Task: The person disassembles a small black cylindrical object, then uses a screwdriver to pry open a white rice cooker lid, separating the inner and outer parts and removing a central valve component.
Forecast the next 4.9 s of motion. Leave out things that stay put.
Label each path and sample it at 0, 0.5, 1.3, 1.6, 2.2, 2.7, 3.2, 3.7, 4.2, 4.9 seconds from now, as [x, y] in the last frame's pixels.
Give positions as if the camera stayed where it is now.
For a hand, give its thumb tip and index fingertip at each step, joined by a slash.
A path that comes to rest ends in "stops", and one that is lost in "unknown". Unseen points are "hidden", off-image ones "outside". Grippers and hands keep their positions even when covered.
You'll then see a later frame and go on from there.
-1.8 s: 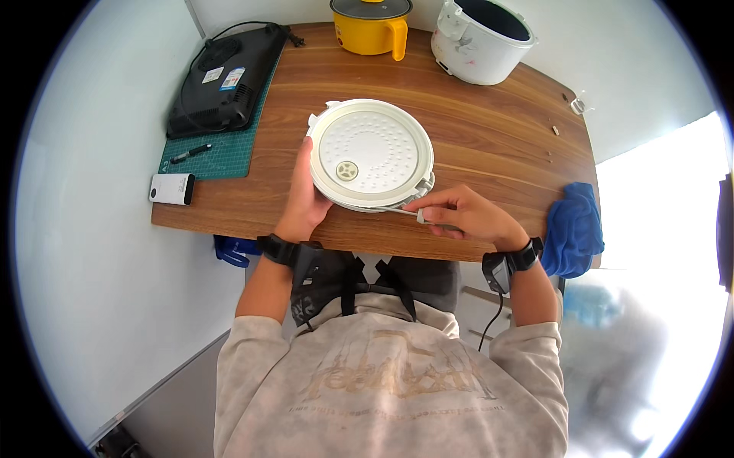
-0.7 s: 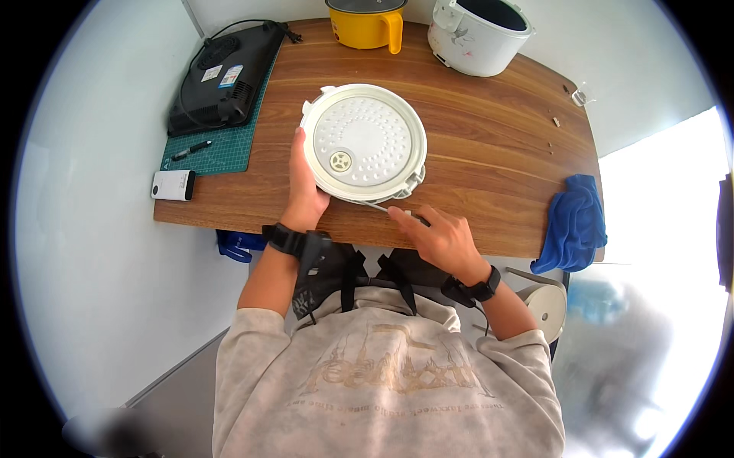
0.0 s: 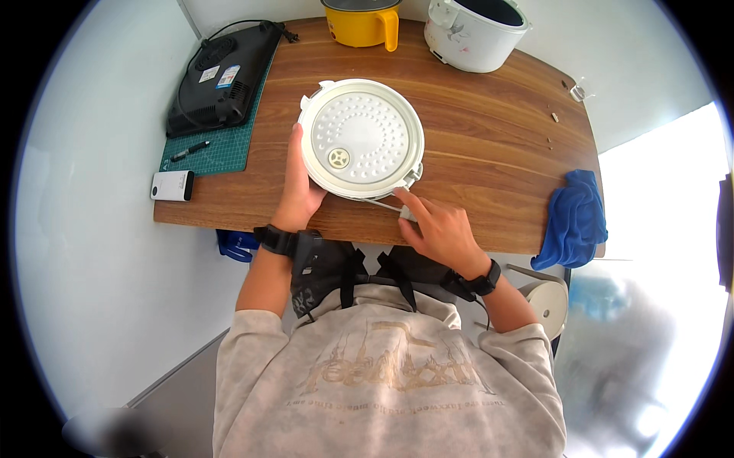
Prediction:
white round rice cooker lid: [361, 139] [354, 134] [359, 143] [360, 143] [343, 138] [355, 150] [379, 174] [387, 179] [385, 170] [384, 168]
screwdriver with gray and white handle: [405, 212] [404, 212] [411, 216] [412, 216] [483, 185] [492, 167] hidden hidden hidden hidden
left hand: [295, 124]/[325, 118] [289, 118]/[316, 112] [293, 123]/[320, 117] [292, 123]/[319, 116] [266, 122]/[299, 112] [270, 127]/[315, 119] [320, 141]/[355, 142] [359, 142]/[372, 147] [355, 128]/[372, 140] [356, 128]/[363, 139]
right hand: [406, 220]/[400, 190] [408, 224]/[396, 201] [426, 232]/[404, 211] [425, 235]/[407, 214] [484, 199]/[488, 187] [492, 176]/[496, 154] [398, 127]/[380, 90] [412, 123]/[388, 112] stops

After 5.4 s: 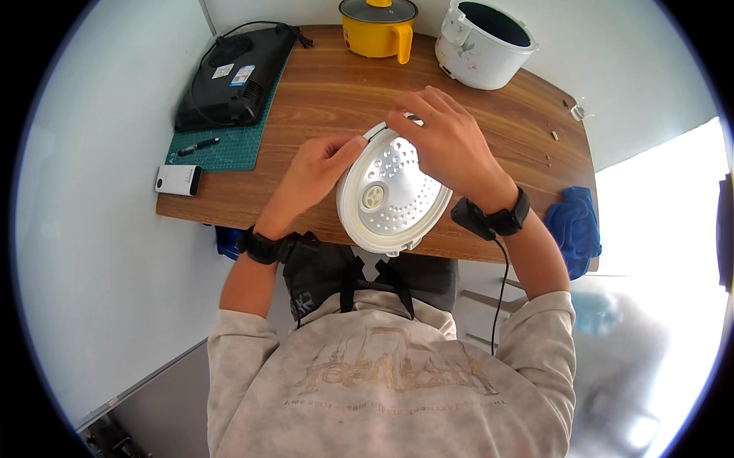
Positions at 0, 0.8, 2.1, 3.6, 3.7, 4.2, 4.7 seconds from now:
white round rice cooker lid: [395, 187] [390, 188] [390, 185] [393, 172] [395, 169] [381, 155] [381, 156]
screwdriver with gray and white handle: hidden hidden [513, 189] [513, 189] [513, 189] [503, 178] [502, 178]
left hand: [360, 137]/[368, 151] [362, 122]/[371, 143] [360, 121]/[378, 129] [411, 233]/[414, 210] [415, 231]/[419, 207] [385, 202]/[391, 182] [391, 207]/[390, 184]
right hand: [412, 137]/[392, 124] [397, 142]/[394, 125] [393, 149]/[401, 117] [436, 144]/[444, 138] [437, 145]/[444, 140] [495, 178]/[504, 167] [505, 198]/[511, 187]

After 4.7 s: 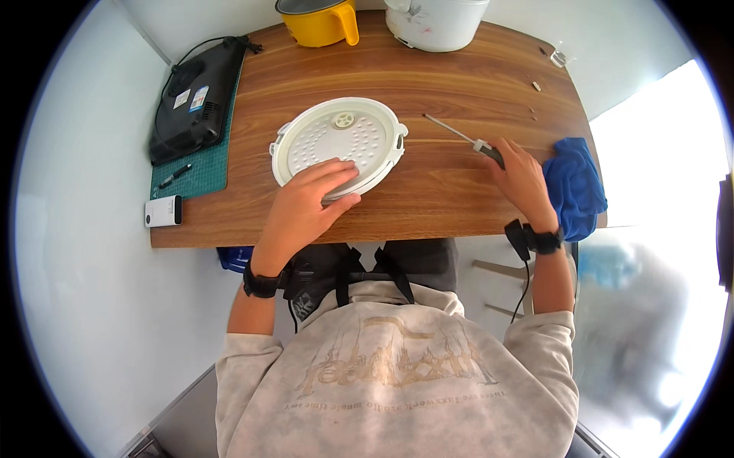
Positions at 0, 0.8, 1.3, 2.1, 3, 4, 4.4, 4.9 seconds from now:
white round rice cooker lid: [337, 148] [339, 129] [339, 128] [337, 124] [334, 127] [328, 122] stops
screwdriver with gray and white handle: [475, 143] [431, 196] [435, 197] [436, 179] [428, 152] [439, 148] [439, 148] [444, 143]
left hand: [358, 198]/[354, 173] [366, 182]/[364, 153] [372, 176]/[368, 148] [344, 123]/[333, 97] [303, 84]/[304, 96] [293, 91]/[298, 104] [292, 90]/[297, 102] [293, 95]/[293, 86]
right hand: [487, 163]/[493, 150] [451, 209]/[451, 197] [456, 209]/[454, 200] [451, 186]/[451, 180] [437, 155]/[439, 153] [446, 161]/[443, 147] [444, 160]/[440, 148] [449, 148]/[446, 149]

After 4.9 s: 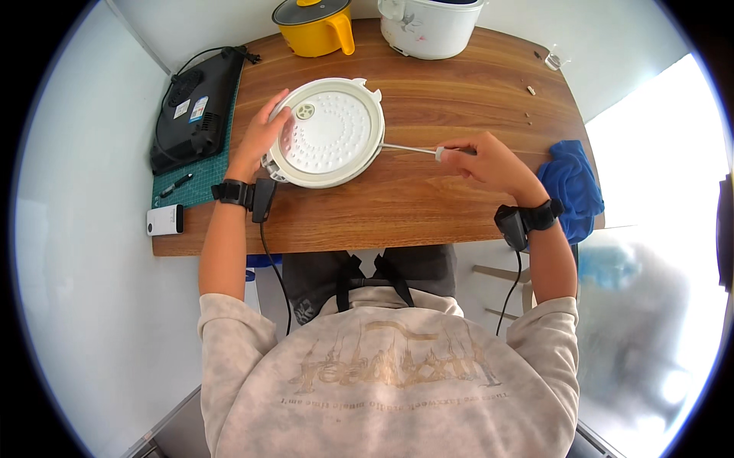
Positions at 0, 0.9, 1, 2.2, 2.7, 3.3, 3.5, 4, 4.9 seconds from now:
white round rice cooker lid: [326, 133] [321, 125] [315, 126] [329, 146] [326, 146] [306, 157] [304, 158] [296, 156] [291, 148]
screwdriver with gray and white handle: [436, 152] [427, 161] [431, 166] [404, 130] [400, 141] [421, 157] [421, 155] [406, 162] [374, 195]
left hand: [290, 105]/[290, 96] [345, 156]/[341, 145] [335, 154]/[332, 144] [321, 177]/[320, 175] [301, 181]/[303, 179] [250, 187]/[260, 187] [251, 187]/[259, 187] [245, 195]/[257, 193] [310, 196]/[311, 175]
right hand: [442, 156]/[440, 157] [435, 168]/[432, 160] [442, 170]/[440, 160] [383, 134]/[380, 144] [378, 142]/[379, 149] [432, 168]/[421, 152] [432, 165]/[419, 149] [422, 174]/[403, 158] [385, 207]/[370, 190]

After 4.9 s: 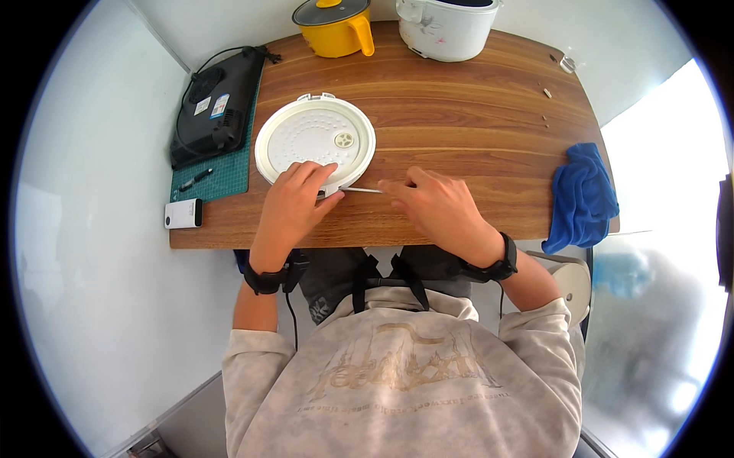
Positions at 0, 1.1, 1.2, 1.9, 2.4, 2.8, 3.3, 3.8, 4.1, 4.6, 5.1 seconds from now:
white round rice cooker lid: [314, 144] [313, 141] [313, 141] [319, 142] [322, 141] [322, 143] [317, 141] [321, 138] [324, 138] [330, 142] [328, 144]
screwdriver with gray and white handle: [395, 192] [409, 171] [406, 171] [396, 184] [398, 152] [403, 157] [409, 188] [405, 199] [404, 188] [429, 197] [437, 176]
left hand: [332, 191]/[333, 171] [323, 184]/[325, 168] [324, 183]/[326, 168] [340, 186]/[344, 173] [343, 180]/[343, 170] [341, 178]/[340, 169] [338, 179]/[337, 168] [337, 180]/[337, 168] [334, 184]/[336, 172] [308, 180]/[319, 167] [298, 180]/[314, 167]
right hand: [405, 204]/[391, 187] [429, 188]/[407, 163] [429, 189]/[407, 163] [413, 203]/[411, 202] [411, 154]/[404, 141] [410, 167]/[397, 152] [404, 201]/[391, 176] [398, 210]/[388, 183] [403, 201]/[391, 177] [427, 207]/[413, 189] [437, 187]/[426, 169]

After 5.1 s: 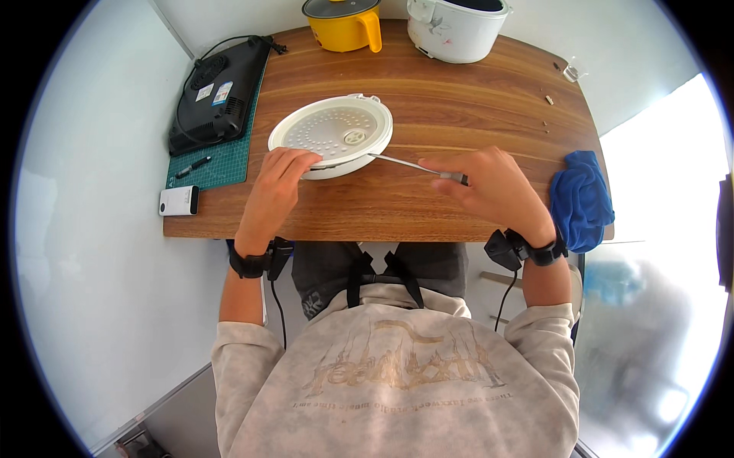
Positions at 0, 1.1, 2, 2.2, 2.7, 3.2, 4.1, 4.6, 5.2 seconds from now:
screwdriver with gray and white handle: [439, 173] [413, 177] [426, 175] [428, 179] [431, 181] [433, 168] [435, 169] [447, 173] [439, 172]
left hand: [298, 171]/[315, 158] [339, 182]/[351, 168] [325, 153]/[323, 142] [296, 85]/[298, 84] [305, 88]/[317, 89] [297, 95]/[310, 95] [294, 105]/[306, 104] [294, 100]/[308, 100] [288, 106]/[302, 104]
right hand: [439, 183]/[428, 165] [433, 197]/[431, 195] [424, 183]/[437, 184] [421, 184]/[428, 182] [427, 182]/[432, 189] [430, 176]/[438, 180] [437, 174]/[443, 179] [438, 165]/[427, 174] [431, 164]/[418, 169]

